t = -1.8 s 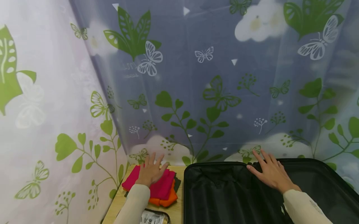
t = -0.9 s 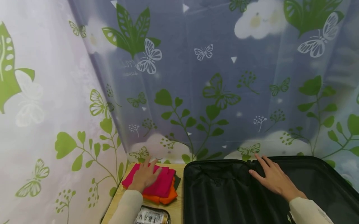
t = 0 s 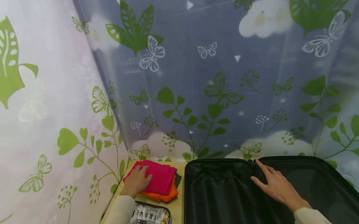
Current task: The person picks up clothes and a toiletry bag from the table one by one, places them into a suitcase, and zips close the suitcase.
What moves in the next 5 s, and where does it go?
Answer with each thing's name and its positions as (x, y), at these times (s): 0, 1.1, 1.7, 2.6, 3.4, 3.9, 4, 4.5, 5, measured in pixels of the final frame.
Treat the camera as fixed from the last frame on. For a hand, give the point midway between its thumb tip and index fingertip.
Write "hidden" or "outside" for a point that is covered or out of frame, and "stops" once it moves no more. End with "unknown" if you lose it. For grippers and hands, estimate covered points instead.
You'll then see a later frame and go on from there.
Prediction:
folded pink garment: (153, 177) (153, 177) (153, 177) (153, 177) (152, 175) (152, 175) (152, 175) (153, 172) (153, 168)
left hand: (152, 168) (143, 177) (142, 178) (141, 176) (140, 171) (141, 171) (141, 170) (142, 165) (143, 158)
right hand: (250, 166) (252, 179) (253, 185) (255, 188) stops

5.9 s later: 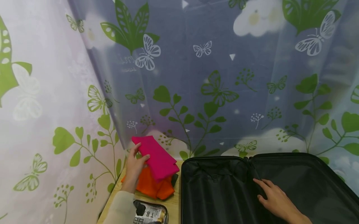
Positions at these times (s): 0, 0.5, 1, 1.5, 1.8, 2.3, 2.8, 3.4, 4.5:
folded pink garment: (156, 157) (168, 156) (182, 162) (195, 170) (203, 173) (215, 179) (226, 188) (238, 194) (244, 197)
left hand: (147, 147) (158, 145) (172, 148) (186, 155) (194, 156) (204, 161) (217, 168) (229, 177) (235, 180)

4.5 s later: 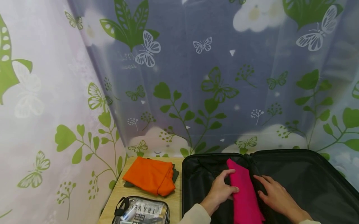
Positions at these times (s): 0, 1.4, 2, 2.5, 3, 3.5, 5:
folded pink garment: (244, 194) (238, 199) stops
left hand: (235, 176) (222, 180) (206, 173) (195, 167) (184, 166) (174, 167) (143, 175)

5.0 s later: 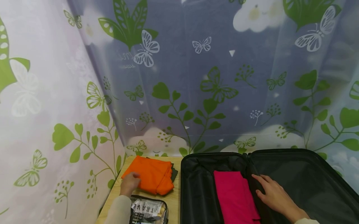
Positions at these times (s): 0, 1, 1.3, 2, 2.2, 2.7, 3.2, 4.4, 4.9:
folded orange garment: (150, 174) (150, 174) (150, 174) (150, 174) (150, 173) (151, 167) (152, 162) (180, 152) (194, 159)
left hand: (142, 174) (137, 174) (140, 169) (142, 171) (141, 169) (143, 158) (145, 149) (174, 135) (187, 140)

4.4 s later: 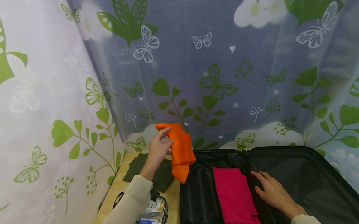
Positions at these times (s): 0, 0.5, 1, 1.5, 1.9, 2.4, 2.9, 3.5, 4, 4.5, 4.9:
folded orange garment: (180, 149) (194, 156) (201, 161) (209, 164) (220, 172) (235, 181) (245, 186) (236, 191) (228, 192) stops
left hand: (173, 132) (187, 137) (195, 140) (203, 144) (214, 151) (230, 160) (240, 166) (228, 171) (216, 175) (220, 177) (209, 165)

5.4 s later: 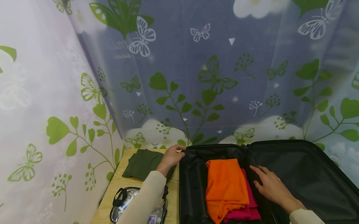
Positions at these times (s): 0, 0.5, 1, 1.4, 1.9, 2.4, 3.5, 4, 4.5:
left hand: (185, 149) (169, 153) (158, 157) (151, 159) (144, 164) (139, 168) (141, 168) (137, 163) (139, 162)

